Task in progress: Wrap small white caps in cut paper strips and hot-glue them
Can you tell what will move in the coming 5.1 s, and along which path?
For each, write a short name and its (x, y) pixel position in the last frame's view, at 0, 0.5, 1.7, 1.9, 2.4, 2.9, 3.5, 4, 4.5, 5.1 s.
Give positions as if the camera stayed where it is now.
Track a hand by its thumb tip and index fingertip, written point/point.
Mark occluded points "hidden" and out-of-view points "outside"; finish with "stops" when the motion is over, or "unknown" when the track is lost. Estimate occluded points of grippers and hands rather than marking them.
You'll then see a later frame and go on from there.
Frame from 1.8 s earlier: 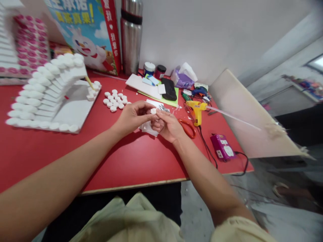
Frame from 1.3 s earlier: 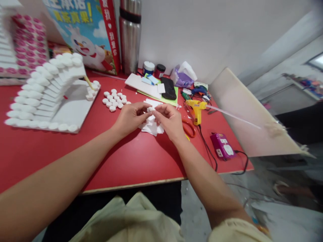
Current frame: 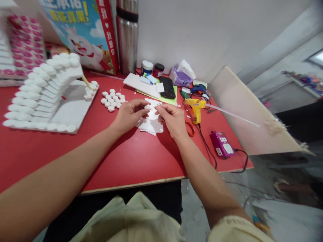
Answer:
scissors with yellow and red handles: (179, 124) (179, 124) (179, 124) (179, 124) (175, 122) (175, 121) (178, 122) (170, 124) stops
left hand: (152, 110)/(151, 106) (156, 110)/(154, 111) (157, 116)/(154, 115) (156, 114)/(153, 114) (152, 112)/(152, 111) (151, 110)/(152, 109) (151, 110)/(153, 109) (154, 116)/(153, 113) stops
right hand: (156, 106)/(156, 110) (155, 108)/(154, 106) (154, 112)/(155, 115) (161, 109)/(161, 113) (179, 131)/(179, 122) (179, 132)/(179, 120) (171, 133)/(175, 118) (165, 133)/(168, 120) stops

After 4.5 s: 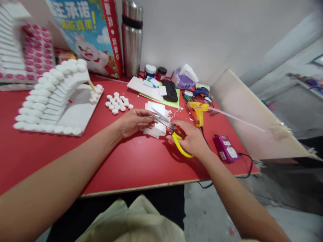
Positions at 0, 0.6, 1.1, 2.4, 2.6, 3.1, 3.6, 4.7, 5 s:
scissors with yellow and red handles: (173, 128) (174, 129) (185, 125) (174, 129) (174, 129) (178, 128) (174, 130) (180, 126) (173, 127)
left hand: (157, 121)/(156, 117) (157, 120)/(155, 117) (158, 121)/(158, 114) (156, 120)/(156, 114) (157, 120)/(156, 116) (157, 119)/(156, 115) (157, 122)/(156, 116) (158, 118)/(155, 113) (155, 114)/(152, 111)
right hand: (168, 136)/(170, 124) (169, 134)/(172, 125) (176, 129)/(182, 121) (166, 138)/(172, 123) (167, 137)/(172, 124) (168, 136)/(174, 123) (167, 138)/(173, 124) (168, 135)/(177, 121) (163, 140)/(171, 122)

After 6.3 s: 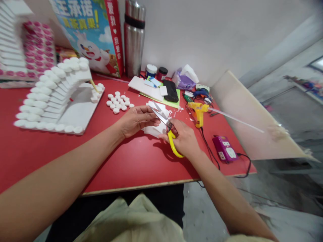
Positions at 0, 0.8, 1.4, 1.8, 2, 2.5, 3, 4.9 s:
scissors with yellow and red handles: (170, 127) (171, 128) (185, 125) stops
left hand: (159, 117)/(156, 114) (159, 117)/(158, 114) (158, 116)/(159, 114) (159, 116)/(156, 112) (158, 116)/(158, 111) (155, 119)/(160, 116) (157, 117)/(159, 114) (137, 103)/(136, 104)
right hand: (159, 134)/(166, 123) (162, 134)/(167, 125) (181, 127)/(186, 124) (172, 118)/(173, 118) (157, 113)/(160, 117) (151, 114)/(157, 120) (154, 114)/(156, 117) (164, 105)/(164, 110)

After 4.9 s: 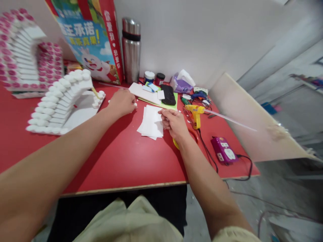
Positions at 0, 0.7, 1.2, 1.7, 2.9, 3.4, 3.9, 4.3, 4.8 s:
stack of white paper sheets: (151, 122) (150, 122) (156, 118) (157, 116) (174, 106) (174, 106) (177, 104) (180, 105) (184, 105)
left hand: (136, 107)/(134, 108) (137, 110)/(135, 109) (123, 96)/(125, 96) (142, 103)/(138, 107) (148, 111)/(149, 112) (138, 111)/(137, 111) (139, 109)/(139, 102) (163, 121)/(159, 110) (160, 102)/(164, 101)
right hand: (160, 108)/(160, 113) (143, 126)/(145, 114) (149, 128)/(150, 125) (157, 125)/(154, 124) (179, 106)/(181, 103) (180, 106)/(181, 103) (183, 105)/(184, 101) (186, 104)/(186, 100) (188, 103)/(192, 101)

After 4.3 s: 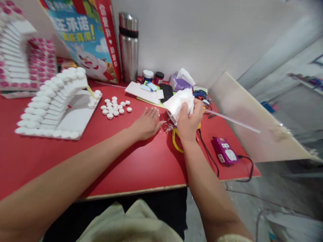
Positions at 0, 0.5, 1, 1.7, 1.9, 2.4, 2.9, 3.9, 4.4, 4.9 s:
stack of white paper sheets: (179, 105) (184, 105) (164, 117) (148, 122) stops
left hand: (162, 121)/(158, 110) (159, 102)/(162, 100) (130, 101)/(137, 97) (137, 101)/(144, 103) (136, 103)/(142, 105) (137, 102)/(138, 107) (138, 104)/(139, 106) (146, 116)/(144, 107) (146, 115)/(143, 107) (142, 108)/(141, 103)
right hand: (186, 104)/(186, 100) (188, 103)/(192, 101) (171, 120)/(171, 120) (157, 113)/(159, 115) (148, 127)/(150, 126) (149, 126)/(152, 126) (158, 120)/(158, 121) (154, 121)/(155, 120) (154, 123)/(155, 122) (162, 112)/(164, 112)

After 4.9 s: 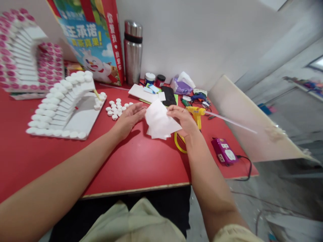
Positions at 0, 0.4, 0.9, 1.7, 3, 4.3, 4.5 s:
single white paper sheet: (161, 119) (155, 123) (156, 126) (159, 128) (159, 130) (158, 129) (158, 126)
left hand: (146, 110)/(145, 105) (150, 117)/(148, 111) (147, 113)/(146, 115) (147, 117)/(148, 114) (146, 117)/(149, 120) (148, 118)/(148, 116) (147, 117)/(146, 114)
right hand: (165, 114)/(167, 113) (157, 116)/(159, 117) (157, 119)/(153, 113) (158, 112)/(155, 110) (155, 120)/(159, 120) (157, 122)/(153, 119) (164, 117)/(162, 116)

